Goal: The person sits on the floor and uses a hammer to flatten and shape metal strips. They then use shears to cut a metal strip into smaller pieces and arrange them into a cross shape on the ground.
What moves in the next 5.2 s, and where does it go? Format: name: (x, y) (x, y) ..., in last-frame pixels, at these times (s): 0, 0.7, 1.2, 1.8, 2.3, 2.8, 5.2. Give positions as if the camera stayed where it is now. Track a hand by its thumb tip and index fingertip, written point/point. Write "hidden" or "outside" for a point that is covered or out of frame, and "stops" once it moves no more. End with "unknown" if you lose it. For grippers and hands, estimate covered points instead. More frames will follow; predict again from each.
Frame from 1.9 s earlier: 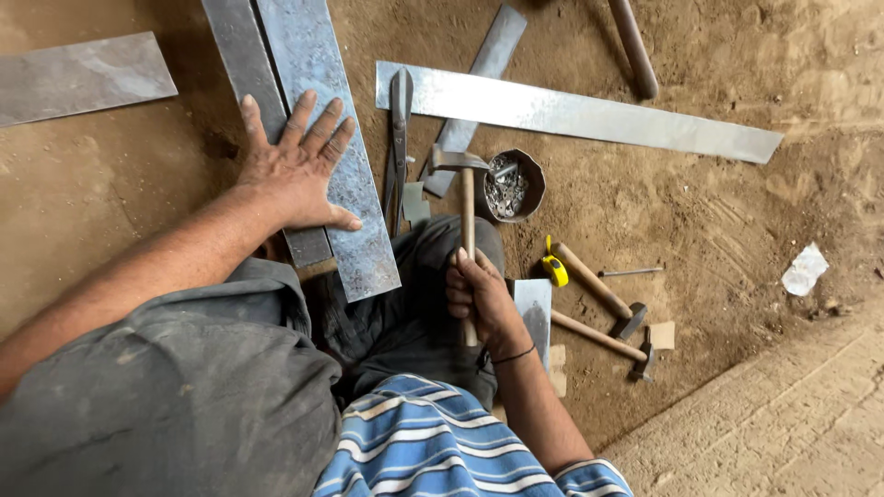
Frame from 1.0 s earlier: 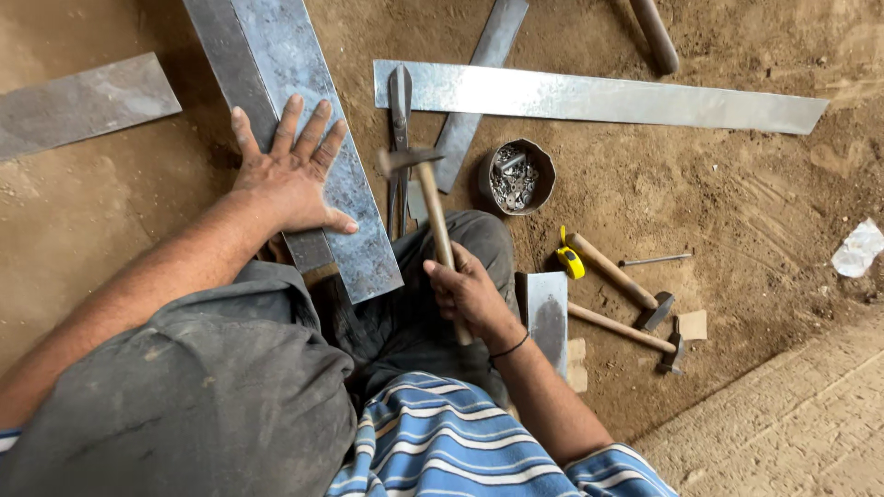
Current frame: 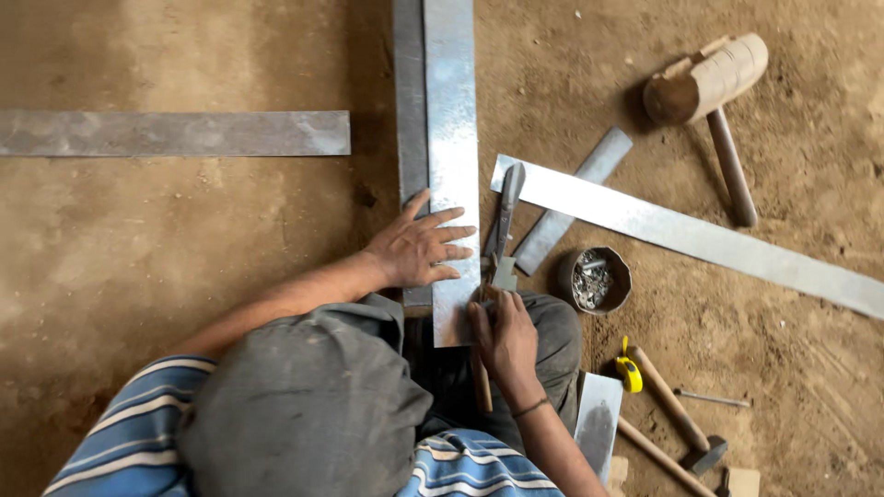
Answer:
small hammer with wooden handle: (481, 362) (454, 338) stops
mottled bluish metal strip: (452, 152) (456, 146) (215, 245) (218, 259) (254, 236) (36, 287) (36, 287)
long shiny metal strip: (684, 235) (684, 235) (684, 235) (684, 235) (659, 223) (458, 190) (422, 242)
long metal shears: (504, 221) (504, 221) (504, 221) (482, 228) (477, 240) hidden hidden
left hand: (456, 278)/(466, 253) (455, 178)/(471, 187) (198, 276)/(190, 286) (230, 292)/(218, 300) (259, 230)/(250, 227) (298, 193)/(317, 207) (275, 221)/(246, 214)
right hand: (476, 309)/(490, 296) (519, 319)/(536, 344) (525, 238)/(518, 238) (499, 220)/(499, 227) (548, 191)/(541, 193) (408, 251)/(443, 213) (564, 264)/(566, 273)

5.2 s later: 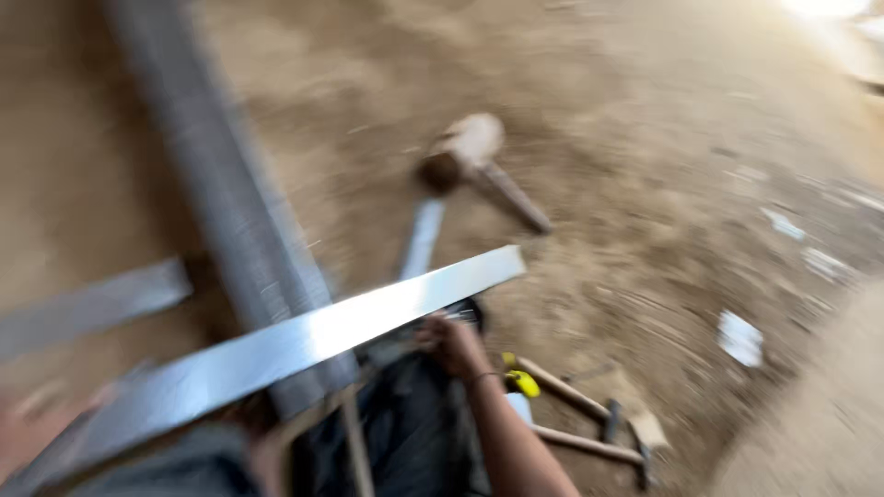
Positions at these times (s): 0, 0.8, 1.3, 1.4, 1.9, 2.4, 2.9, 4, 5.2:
long shiny metal strip: (283, 348) (240, 368) (240, 368) (240, 368) (307, 367) (345, 330) (289, 369) (295, 360) (323, 350)
dull grey metal strip: (83, 311) outside (70, 377) (91, 384) (150, 365) (145, 358) (179, 353) (214, 300) (307, 355)
left hand: (110, 401)/(68, 411) (171, 328)/(138, 274) (332, 337)/(320, 266) (364, 346)/(346, 273) outside outside (46, 488)/(58, 491) outside outside/(28, 489)
right hand: (434, 314)/(438, 321) (411, 352)/(417, 342) (410, 347)/(395, 345) (425, 337)/(402, 336) (383, 303)/(397, 288) (256, 353)/(224, 304) (360, 354)/(337, 309) (387, 373)/(374, 320) (438, 325)/(401, 281)

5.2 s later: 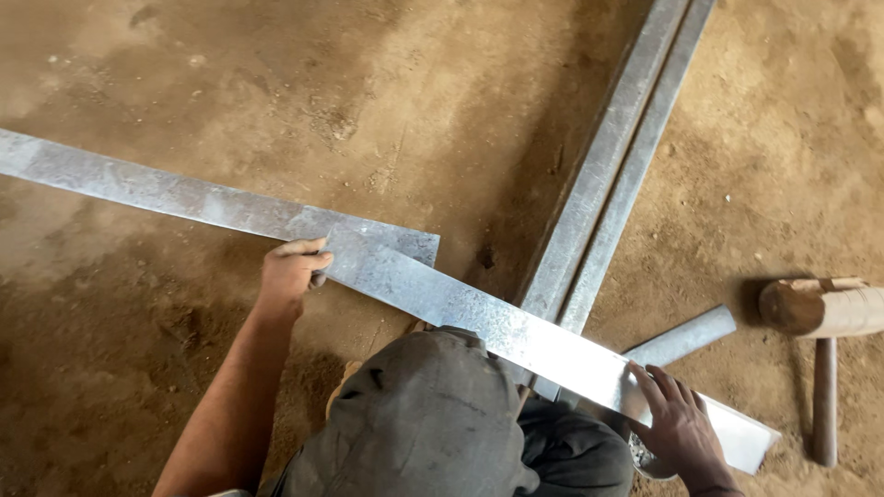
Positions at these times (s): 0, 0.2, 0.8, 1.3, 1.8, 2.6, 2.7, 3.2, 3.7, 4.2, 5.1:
long shiny metal strip: (539, 348) (538, 352) (517, 295) (520, 289) (517, 288) (539, 291) (543, 292) (540, 295) (539, 295) (541, 299) (696, 379)
dull grey metal strip: (532, 342) (517, 342) (463, 268) (473, 268) (495, 279) (488, 275) (489, 275) (497, 279) (502, 283) (479, 271) (411, 254)
left hand: (329, 257)/(325, 242) (319, 268)/(320, 256) (269, 163)/(268, 149) (258, 155)/(256, 146) (258, 177)/(263, 156) (254, 206)/(261, 171) (253, 207)/(262, 173) (254, 197)/(268, 166) (258, 194)/(270, 162) (307, 174)/(325, 127) (471, 315)/(480, 274)
right hand: (623, 421)/(633, 356) (613, 417)/(626, 352) (575, 351)/(577, 302) (526, 322)/(531, 287) (548, 337)/(551, 293) (475, 276)/(470, 256) (476, 276)/(469, 257) (476, 288)/(472, 260) (476, 290)/(472, 258) (465, 280)/(462, 253) (354, 272)/(380, 243)

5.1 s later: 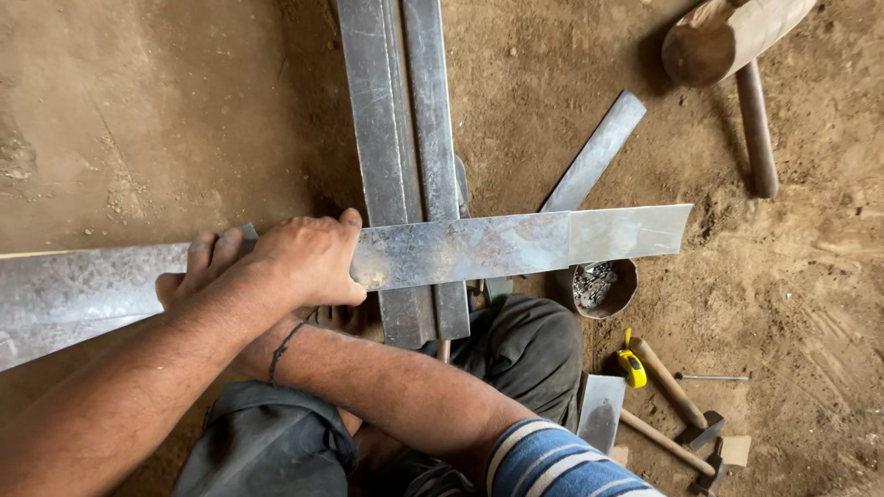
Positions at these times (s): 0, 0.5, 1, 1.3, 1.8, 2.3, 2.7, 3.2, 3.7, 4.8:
long shiny metal strip: (608, 232) (609, 237) (534, 218) (534, 218) (534, 218) (534, 218) (534, 218) (534, 218) (253, 269) (233, 261)
dull grey metal strip: (235, 273) (233, 269) (204, 266) (192, 267) (165, 273) (175, 270) (173, 272) (204, 266) (198, 264) (174, 265)
left hand: (351, 290)/(338, 234) (327, 292)/(316, 228) (222, 305)/(200, 234) (235, 305)/(214, 231) (242, 307)/(229, 216) (241, 307)/(228, 220) (245, 303)/(234, 220) (250, 300)/(238, 224) outside outside
right hand: (190, 331)/(194, 281) (214, 358)/(190, 334) (381, 244)/(405, 251) (381, 261)/(397, 235) (425, 269)/(397, 230) (436, 262)/(402, 234) (443, 252)/(411, 231) (437, 256)/(401, 229) (447, 250)/(417, 231) (476, 257)/(461, 227)

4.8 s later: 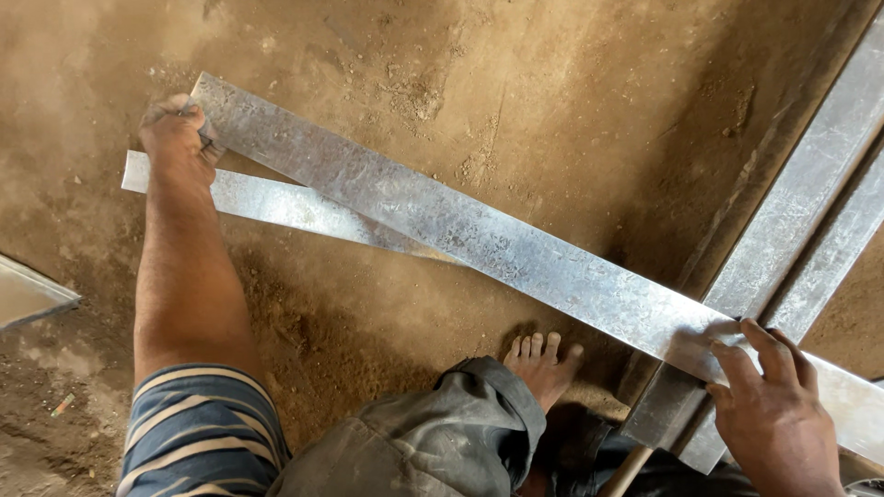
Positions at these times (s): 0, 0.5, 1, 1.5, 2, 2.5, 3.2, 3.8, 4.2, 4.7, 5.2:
long shiny metal strip: (532, 265) (529, 264) (872, 413) stops
dull grey metal strip: (463, 232) (459, 231) (500, 251) (539, 276) (536, 272) (530, 271) (536, 278) (536, 277) (533, 278) (535, 277) (525, 276)
small grey sheet metal piece: (737, 431) (737, 431) (737, 431) (737, 431) (709, 405) (714, 397) (760, 445) (762, 337) (729, 386) (771, 329) (760, 333)
right hand: (718, 393)/(720, 353) (716, 392)/(711, 351) (713, 383)/(689, 320) (682, 344)/(683, 308) (714, 413)/(730, 407) (717, 395)/(719, 391) (771, 449)/(768, 434) (745, 356)/(753, 353) (713, 395)/(712, 392) (754, 348)/(762, 350) (749, 352)/(754, 356)

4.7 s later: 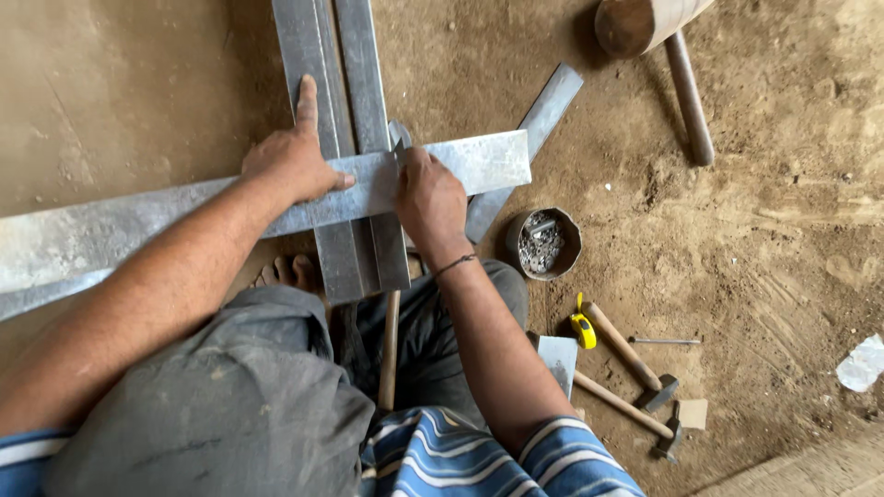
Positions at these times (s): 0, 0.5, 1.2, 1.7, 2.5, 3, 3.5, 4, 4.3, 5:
long shiny metal strip: (477, 163) (477, 163) (477, 163) (477, 163) (477, 163) (477, 163) (256, 197) (298, 182) (309, 191) (314, 191)
dull grey metal strip: (152, 224) (141, 228) (145, 229) (41, 173) (90, 195) stops
long metal shears: (399, 135) (399, 135) (399, 135) (399, 135) (422, 215) (462, 212) (454, 296) (480, 300) (468, 277) (470, 275)
small grey sheet metal piece: (401, 153) (399, 161) (459, 223) (456, 231) (456, 231) (456, 231) (456, 231) (456, 231) (456, 231) hidden
left hand: (352, 186)/(297, 78) (351, 186)/(297, 77) (312, 242)/(281, 139) (214, 188)/(169, 76) (264, 136)/(253, 10) (392, 198)/(406, 212) (391, 167)/(401, 167) (441, 173)/(443, 169) (440, 185)/(450, 182) (442, 186)/(453, 182)
right hand: (404, 174)/(411, 172) (405, 179)/(412, 180) (438, 260)/(446, 249) (404, 295)/(417, 295) (434, 224)/(442, 223) (465, 215)/(460, 216) (455, 349)/(463, 335) (494, 371)/(498, 328) (477, 335)/(483, 300) (487, 317)/(489, 324)

